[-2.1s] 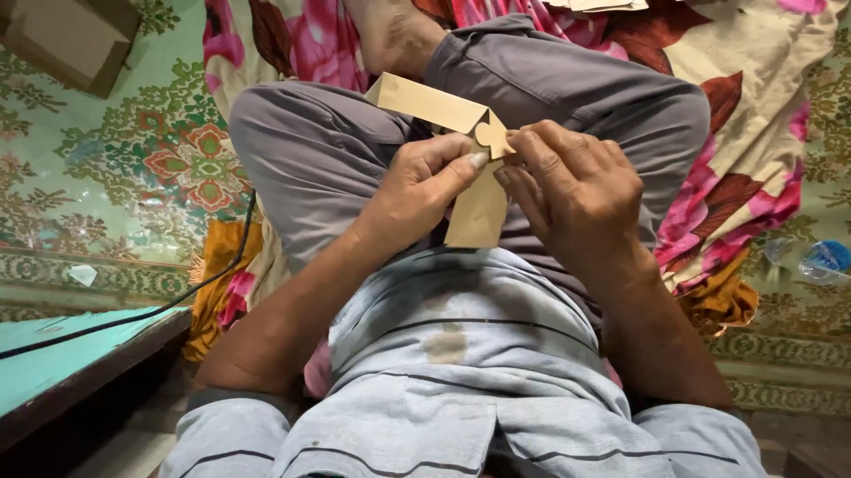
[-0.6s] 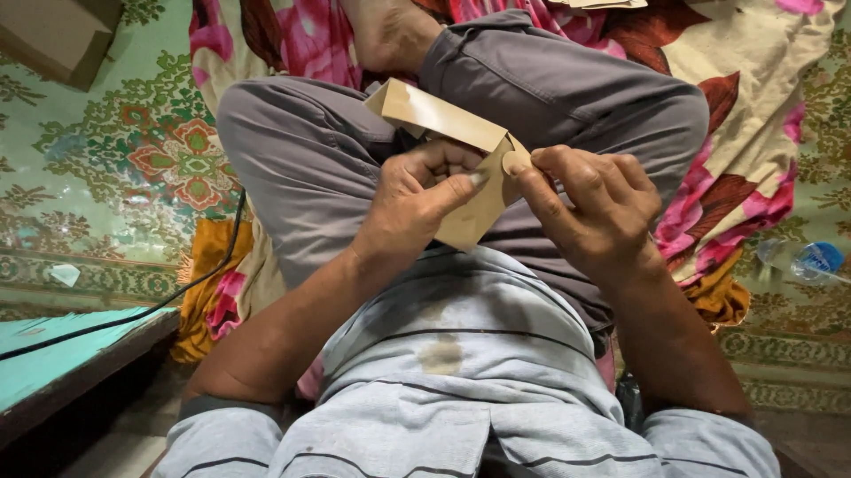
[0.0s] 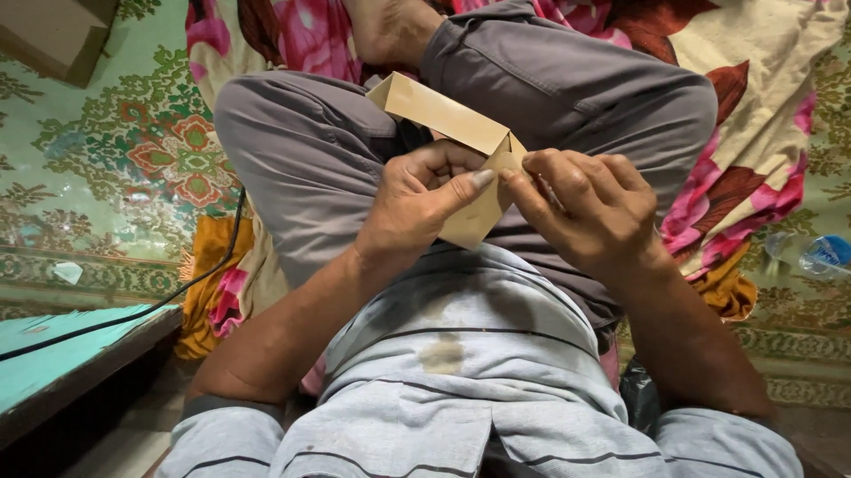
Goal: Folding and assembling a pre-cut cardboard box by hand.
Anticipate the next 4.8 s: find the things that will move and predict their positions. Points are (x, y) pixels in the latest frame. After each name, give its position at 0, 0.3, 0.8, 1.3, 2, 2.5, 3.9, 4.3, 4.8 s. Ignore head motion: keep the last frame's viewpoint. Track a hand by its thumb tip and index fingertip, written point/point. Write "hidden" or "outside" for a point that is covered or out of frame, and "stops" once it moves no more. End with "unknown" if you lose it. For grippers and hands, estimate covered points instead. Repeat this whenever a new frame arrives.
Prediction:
brown cardboard box with hinged lid: (465, 153) (465, 149) (462, 145) (453, 145) (451, 147) (446, 152) (456, 150) stops
left hand: (490, 175)/(488, 170) (492, 177)/(486, 164) (489, 177)/(480, 168) (480, 177)/(468, 168) (483, 178)/(474, 181) (464, 180)/(471, 178) (497, 195)/(499, 195) (507, 188)/(501, 188) (429, 191)/(426, 160)
right hand: (519, 169)/(505, 174) (519, 172)/(511, 173) (520, 182)/(510, 176) (518, 174)/(523, 156) (514, 183)/(519, 170) (512, 184)/(519, 170) (515, 177)/(525, 167) (520, 184)/(521, 177) (612, 144)/(601, 124)

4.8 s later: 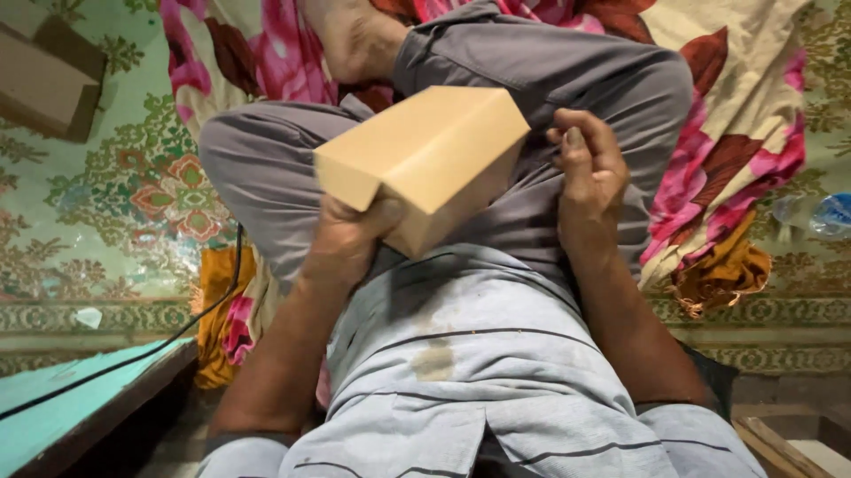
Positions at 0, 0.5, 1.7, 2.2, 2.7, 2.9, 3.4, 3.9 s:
brown cardboard box with hinged lid: (425, 159) (416, 178) (490, 165) (443, 185) (443, 187) (430, 179) (422, 180) (416, 180)
left hand: (403, 203)/(396, 173) (362, 221)/(364, 180) (407, 188)/(404, 164) (385, 203)/(382, 170) (430, 194)/(438, 201) (401, 199)/(404, 196) (439, 213)/(438, 211) (424, 207)/(442, 207)
right hand: (575, 135)/(564, 117) (544, 147)/(492, 143) (490, 196)/(483, 182) (467, 225)/(444, 203) (467, 230)/(461, 218) (489, 208)/(477, 196) (469, 178)/(451, 163) (442, 195)/(392, 150)

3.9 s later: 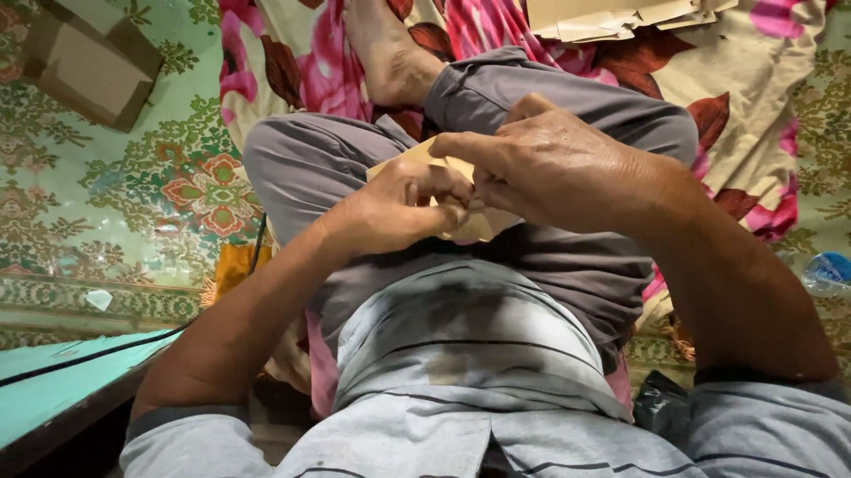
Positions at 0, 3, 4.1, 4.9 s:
brown cardboard box with hinged lid: (449, 186) (446, 133) (479, 157) (488, 165)
left hand: (453, 212)/(469, 214) (436, 151)/(454, 157) (485, 187)/(500, 190) (490, 191)/(495, 206)
right hand: (473, 201)/(433, 157) (490, 212)/(503, 175) (520, 195)/(523, 197) (527, 213)/(520, 203)

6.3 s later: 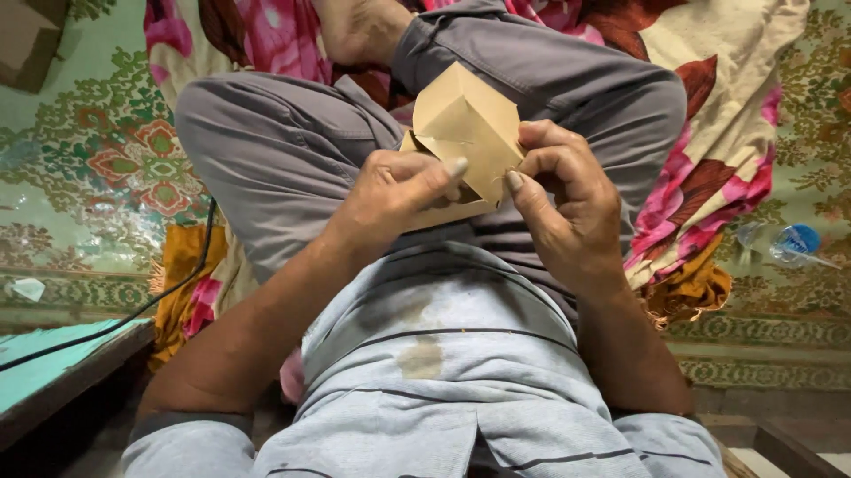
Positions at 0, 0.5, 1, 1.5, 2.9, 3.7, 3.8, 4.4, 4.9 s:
brown cardboard box with hinged lid: (461, 146) (455, 160) (463, 164) (463, 169) (464, 170) (461, 154) (457, 138) (441, 128) (445, 152)
left hand: (462, 165)/(455, 203) (455, 136)/(462, 165) (454, 165)/(450, 185) (457, 175)/(455, 200) (470, 206)/(466, 217) (459, 145)/(452, 193) (456, 128)/(461, 172) (444, 122)/(447, 128) (455, 122)/(438, 123)
right hand: (515, 176)/(519, 180) (508, 191)/(511, 195) (520, 182)/(525, 191) (518, 180)/(524, 191) (510, 220)/(519, 217) (532, 205)/(551, 181) (491, 217)/(541, 170) (508, 181)/(545, 125) (516, 228)/(515, 193)

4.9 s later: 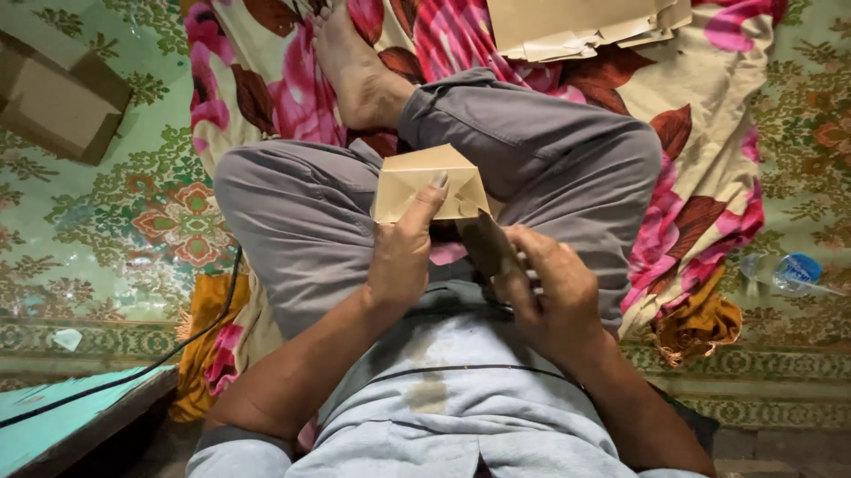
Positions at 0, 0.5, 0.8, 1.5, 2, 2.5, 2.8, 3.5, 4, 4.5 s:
brown cardboard box with hinged lid: (443, 199) (450, 200) (445, 202) (448, 198) (446, 199) (439, 196) (442, 194) (453, 184) (456, 191) (453, 193)
left hand: (449, 175)/(437, 176) (452, 175)/(448, 181) (460, 182)/(463, 186) (463, 191)/(468, 178) (466, 189)/(466, 196) (469, 194)/(462, 194) (478, 206)/(466, 187) (491, 187)/(492, 178) (481, 189)/(476, 217) (479, 189)/(473, 220)
right hand: (509, 263)/(505, 232) (518, 226)/(519, 203) (498, 218)/(476, 193) (502, 206)/(494, 196) (488, 183)/(491, 192) (488, 194)/(483, 174) (485, 191)/(482, 164) (517, 179)/(522, 187) (512, 178)/(516, 187) (502, 183)/(511, 186)

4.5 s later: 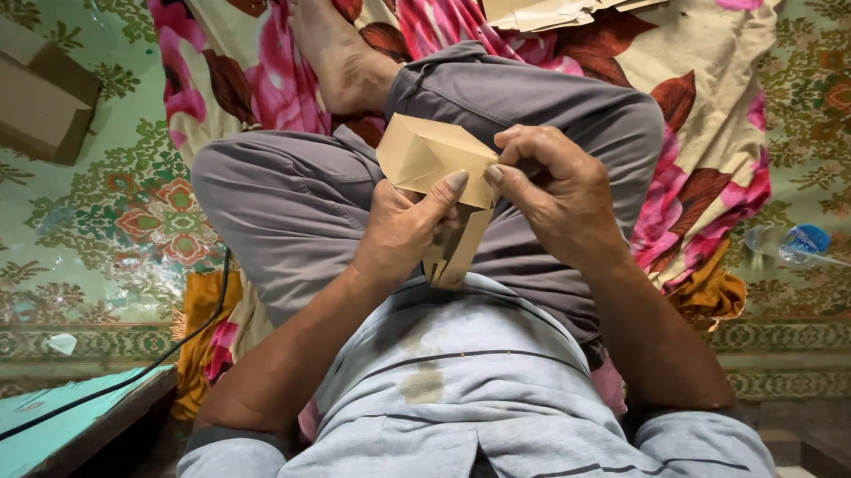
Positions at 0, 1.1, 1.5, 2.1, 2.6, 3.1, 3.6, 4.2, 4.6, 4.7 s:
brown cardboard box with hinged lid: (441, 181) (447, 179) (449, 178) (449, 178) (452, 172) (449, 183) (441, 183) (419, 171) (414, 172) (412, 175)
left hand: (469, 175)/(464, 208) (484, 189)/(473, 217) (489, 196)/(481, 221) (489, 193)/(482, 213) (485, 195)/(486, 206) (488, 199)/(486, 193) (455, 172)/(457, 201) (464, 157)/(456, 157) (454, 149)/(444, 148) (451, 157)/(442, 149)
right hand: (493, 168)/(503, 170) (504, 174)/(507, 176) (509, 171)/(512, 174) (510, 172)/(517, 177) (508, 173)/(516, 177) (506, 174)/(506, 172) (494, 176)/(492, 163) (479, 177)/(482, 152) (467, 181)/(470, 167) (468, 184)/(469, 173)

